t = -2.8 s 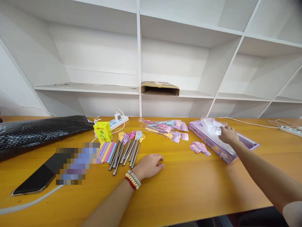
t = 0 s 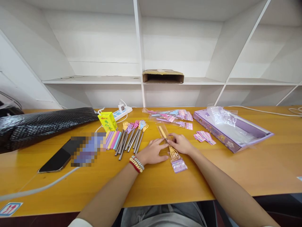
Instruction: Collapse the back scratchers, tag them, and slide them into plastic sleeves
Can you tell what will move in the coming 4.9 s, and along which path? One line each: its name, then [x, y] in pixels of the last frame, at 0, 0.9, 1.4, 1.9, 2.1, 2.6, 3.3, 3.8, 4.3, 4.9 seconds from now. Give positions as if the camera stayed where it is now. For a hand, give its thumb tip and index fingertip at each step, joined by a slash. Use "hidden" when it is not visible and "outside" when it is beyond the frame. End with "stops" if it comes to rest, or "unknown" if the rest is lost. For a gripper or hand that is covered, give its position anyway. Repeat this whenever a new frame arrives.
yellow back scratcher: [168, 141] [166, 144] [172, 143] [174, 136] [174, 136] [172, 135] [158, 130] [162, 131] [162, 131] [158, 136]
clear plastic sleeve with purple tag: [170, 146] [168, 149] [175, 148] [178, 131] [177, 131] [175, 132] [156, 125] [161, 125] [159, 126] [155, 131]
left hand: [169, 158]/[171, 144] [166, 155]/[169, 141] [164, 153]/[173, 142] [166, 150]/[167, 140] [168, 151]/[165, 150] [168, 150]/[166, 148] [167, 143]/[167, 142] [167, 143]/[168, 143] [167, 142]/[168, 141] [159, 135]/[164, 138]
right hand: [169, 141]/[168, 136] [171, 147]/[164, 139] [170, 143]/[166, 136] [174, 134]/[174, 139] [173, 134]/[174, 140] [170, 140]/[171, 136] [168, 143]/[168, 142] [167, 151]/[166, 148] [169, 154]/[165, 147] [169, 158]/[165, 150]

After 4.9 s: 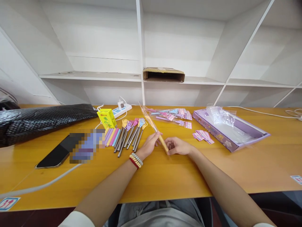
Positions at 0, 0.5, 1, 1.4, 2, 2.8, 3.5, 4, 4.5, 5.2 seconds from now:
yellow back scratcher: [158, 134] [158, 134] [157, 137] [157, 135] [164, 135] [173, 136] [185, 129] [181, 131] [176, 137] [177, 138]
clear plastic sleeve with purple tag: [155, 129] [154, 130] [149, 130] [146, 127] [142, 123] [142, 124] [155, 141] [155, 143] [154, 145] [157, 147]
left hand: [159, 133]/[163, 137] [163, 141]/[165, 141] [157, 134]/[155, 131] [154, 130]/[152, 126] [158, 133]/[158, 129] [146, 123]/[149, 125] [153, 132]/[156, 136] unknown
right hand: [168, 156]/[164, 148] [168, 154]/[164, 148] [172, 156]/[164, 151] [172, 152]/[168, 152] [173, 141]/[169, 139] [176, 138]/[174, 139] [179, 131]/[183, 136] [179, 127]/[179, 135] [174, 131]/[175, 140] [173, 131]/[171, 135]

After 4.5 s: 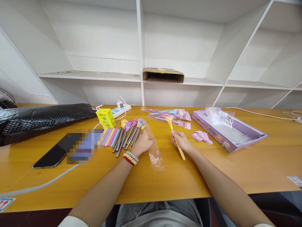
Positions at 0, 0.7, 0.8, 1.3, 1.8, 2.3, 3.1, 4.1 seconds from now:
yellow back scratcher: [175, 137] [175, 139] [175, 139] [174, 140] [186, 135] [178, 133] [171, 136] [157, 138]
left hand: [154, 139]/[150, 129] [157, 142]/[156, 135] [158, 142]/[156, 135] [160, 144]/[157, 138] [171, 158]/[171, 151] [169, 149]/[165, 152] [162, 142]/[166, 139] [160, 139]/[161, 138]
right hand: [172, 131]/[174, 140] [172, 131]/[170, 136] [172, 131]/[170, 136] [169, 134]/[168, 138] [187, 125]/[185, 131] [183, 124]/[176, 128] [170, 136]/[165, 137] [169, 138]/[169, 139]

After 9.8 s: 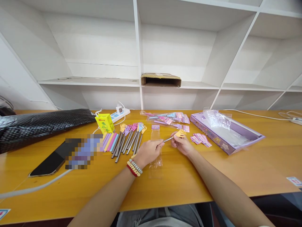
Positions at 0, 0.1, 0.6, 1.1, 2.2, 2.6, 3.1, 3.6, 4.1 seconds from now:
left hand: [163, 144]/[165, 144] [164, 144]/[166, 143] [163, 144]/[162, 147] [163, 143]/[161, 145] [161, 143]/[158, 148] [162, 143]/[161, 146] [159, 143]/[157, 148] [161, 143]/[159, 147] [162, 144]/[159, 146]

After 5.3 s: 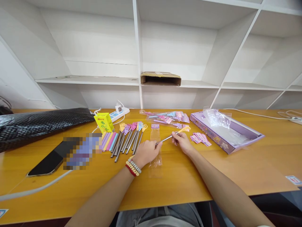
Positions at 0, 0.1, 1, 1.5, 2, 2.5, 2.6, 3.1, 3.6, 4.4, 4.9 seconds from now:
left hand: [162, 143]/[156, 149] [162, 143]/[156, 149] [159, 143]/[158, 145] [161, 143]/[161, 145] [161, 143]/[161, 144] [157, 146]/[159, 144] [157, 146]/[159, 145] [159, 145]/[159, 146] [161, 144]/[160, 148] [160, 144]/[160, 146] [162, 143]/[161, 143]

